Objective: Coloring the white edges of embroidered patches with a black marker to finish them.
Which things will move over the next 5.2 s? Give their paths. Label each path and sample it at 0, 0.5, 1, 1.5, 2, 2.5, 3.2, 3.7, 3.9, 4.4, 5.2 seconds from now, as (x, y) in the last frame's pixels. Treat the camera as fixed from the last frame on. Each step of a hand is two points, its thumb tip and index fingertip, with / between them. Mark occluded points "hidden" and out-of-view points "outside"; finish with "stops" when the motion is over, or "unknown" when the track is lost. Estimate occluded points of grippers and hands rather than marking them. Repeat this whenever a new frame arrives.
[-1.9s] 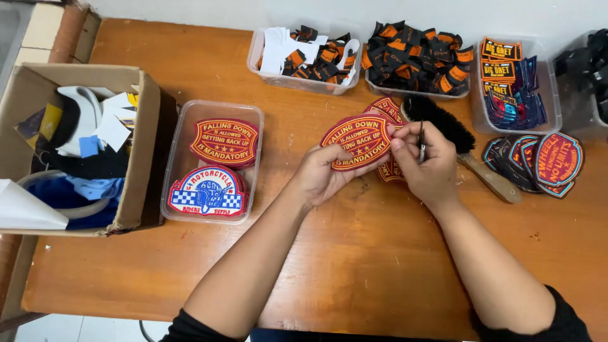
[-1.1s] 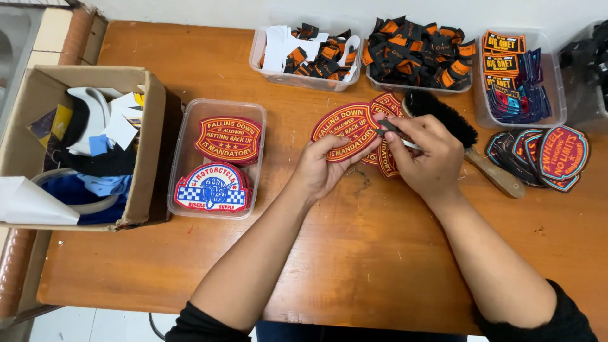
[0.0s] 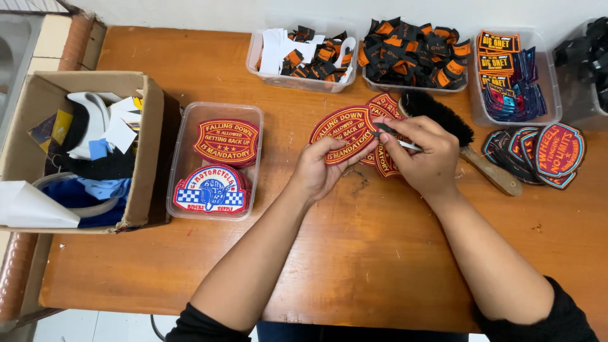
left hand: (348, 145)/(354, 119) (346, 142)/(354, 118) (347, 143)/(358, 120) (352, 145)/(354, 122) (343, 141)/(358, 122) (347, 147)/(351, 123) (342, 142)/(355, 119) (339, 142)/(351, 120) stops
right hand: (383, 131)/(383, 118) (382, 131)/(385, 120) (383, 128)/(383, 118) (385, 127)/(387, 119) (382, 135)/(382, 127) (378, 137)/(383, 119) (380, 134)/(377, 129) stops

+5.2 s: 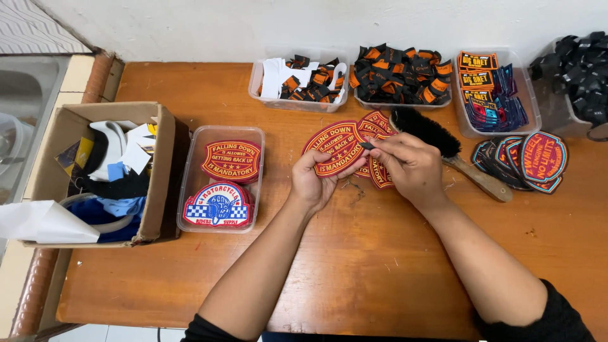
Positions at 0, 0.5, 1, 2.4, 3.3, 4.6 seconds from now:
red and yellow embroidered patch: (335, 148) (350, 158) (350, 151) (353, 153) (353, 155) (350, 158)
small black and silver thread snips: (381, 149) (391, 158) (396, 147) (393, 148) stops
left hand: (332, 157)/(345, 134) (346, 166)/(355, 141) (356, 158)/(361, 142) (361, 152)/(364, 148) (364, 156)/(366, 151) (364, 160)/(366, 154)
right hand: (371, 149)/(368, 141) (363, 160)/(378, 148) (378, 147)/(387, 135) (376, 145)/(382, 132) (373, 147)/(378, 135) (376, 150)/(379, 139)

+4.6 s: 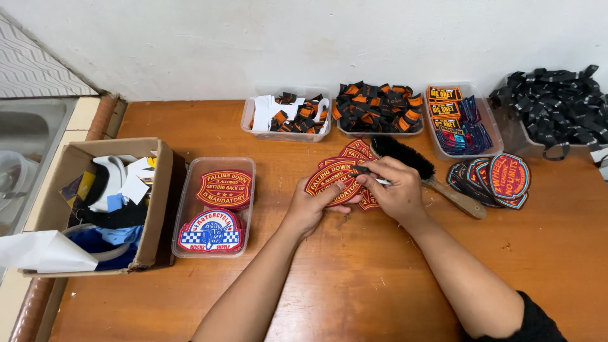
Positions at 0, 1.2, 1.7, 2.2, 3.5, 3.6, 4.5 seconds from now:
red and yellow embroidered patch: (334, 182) (333, 180) (332, 181) (345, 189) (347, 195) (345, 195) (347, 200)
small black and silver thread snips: (372, 176) (363, 175) (363, 176) (381, 179) (364, 179) stops
left hand: (347, 184)/(349, 178) (345, 180)/(345, 177) (344, 181)/(346, 177) (355, 193)/(357, 184) (352, 188)/(359, 183) (352, 189)/(360, 186) (351, 194)/(359, 194)

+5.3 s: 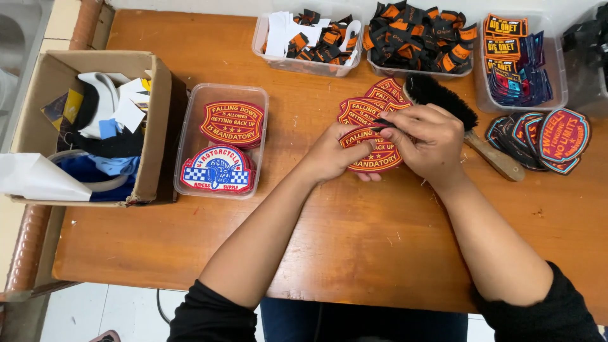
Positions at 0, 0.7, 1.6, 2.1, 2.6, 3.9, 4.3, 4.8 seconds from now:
red and yellow embroidered patch: (371, 149) (371, 151) (375, 151) (369, 129) (368, 124) (367, 122) (353, 107) (354, 107)
small black and silver thread snips: (394, 127) (394, 128) (417, 121) (423, 115) (412, 121) (416, 114) (406, 125) (392, 123)
left hand: (377, 146)/(383, 150) (377, 149)/(383, 151) (379, 151)/(386, 151) (354, 106)/(383, 121) (320, 104)/(374, 120) (377, 125)/(375, 133) (365, 115)/(362, 121) (366, 117)/(361, 125)
right hand: (381, 126)/(383, 116) (381, 129)/(382, 118) (401, 117)/(401, 103) (413, 110)/(414, 92) (390, 114)/(390, 110) (403, 111)/(404, 98) (387, 118)/(394, 99) (382, 121)/(386, 105)

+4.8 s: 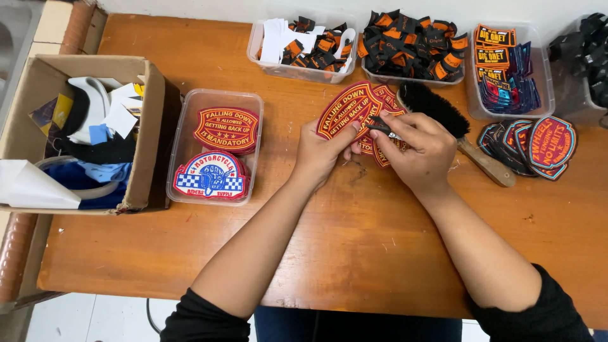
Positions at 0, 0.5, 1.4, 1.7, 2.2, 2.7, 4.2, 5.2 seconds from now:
small black and silver thread snips: (387, 130) (386, 129) (389, 129) (387, 128) (386, 128) (388, 130) (386, 133) (409, 133)
left hand: (361, 124)/(356, 132) (362, 125)/(357, 135) (361, 125)/(356, 131) (361, 124)/(356, 130) (364, 124)/(359, 134) (360, 123)/(357, 131) (360, 124)/(356, 135) (368, 135)/(359, 139)
right hand: (377, 128)/(381, 113) (376, 128)/(380, 113) (375, 127)/(378, 114) (375, 128)/(378, 116) (376, 126)/(377, 116) (372, 127)/(372, 122) (371, 129)/(373, 133) (378, 133)/(398, 104)

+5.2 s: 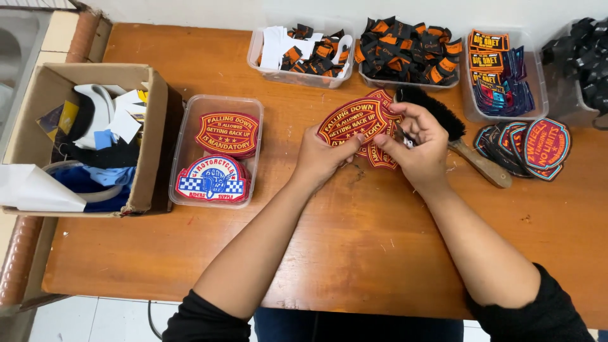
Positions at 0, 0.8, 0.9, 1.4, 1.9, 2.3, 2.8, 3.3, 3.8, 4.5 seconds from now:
red and yellow embroidered patch: (352, 123) (357, 126) (356, 126) (349, 113) (352, 111) (352, 111) (350, 109) stops
small black and silver thread snips: (406, 136) (410, 136) (410, 134) (380, 136) (380, 137) (381, 136) (384, 134) (381, 133) (381, 133) (390, 134)
left hand: (365, 137)/(356, 142) (337, 113)/(356, 143) (334, 111)/(356, 145) (343, 112)/(351, 135) (330, 115)/(352, 128) (332, 115)/(355, 127) (346, 121)/(360, 130) (351, 122)/(360, 133) (352, 122)/(361, 137) (358, 126)/(357, 138)
right hand: (375, 136)/(394, 107) (393, 120)/(387, 125) (392, 120)/(391, 117) (369, 136)/(372, 118) (370, 135)/(372, 118) (372, 133)/(374, 116) (377, 131)/(379, 117) (375, 130)/(373, 121) (375, 133)/(371, 126) (374, 130)/(380, 118)

